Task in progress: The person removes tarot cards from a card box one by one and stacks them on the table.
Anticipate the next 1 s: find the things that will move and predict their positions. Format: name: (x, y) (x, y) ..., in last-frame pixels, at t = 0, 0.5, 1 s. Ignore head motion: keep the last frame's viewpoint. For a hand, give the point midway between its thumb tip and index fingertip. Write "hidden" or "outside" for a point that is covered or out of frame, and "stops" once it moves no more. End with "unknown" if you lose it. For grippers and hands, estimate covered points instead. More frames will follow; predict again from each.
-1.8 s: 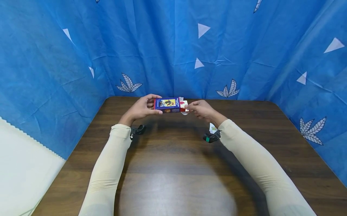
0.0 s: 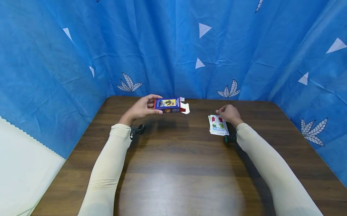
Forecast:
right hand: (218, 112) (183, 106) (183, 110)

